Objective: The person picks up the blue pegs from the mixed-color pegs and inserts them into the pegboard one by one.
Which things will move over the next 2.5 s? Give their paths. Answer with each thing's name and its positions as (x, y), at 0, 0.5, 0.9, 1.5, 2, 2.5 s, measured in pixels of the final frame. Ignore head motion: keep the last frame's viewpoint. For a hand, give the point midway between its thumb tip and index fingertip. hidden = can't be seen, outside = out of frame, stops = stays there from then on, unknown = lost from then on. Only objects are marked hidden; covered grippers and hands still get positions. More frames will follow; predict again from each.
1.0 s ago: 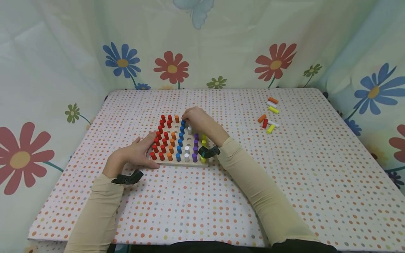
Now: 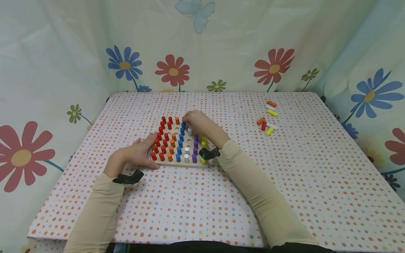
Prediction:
right hand: (193, 123) (195, 124) (195, 123) (196, 122) (196, 121) (197, 113)

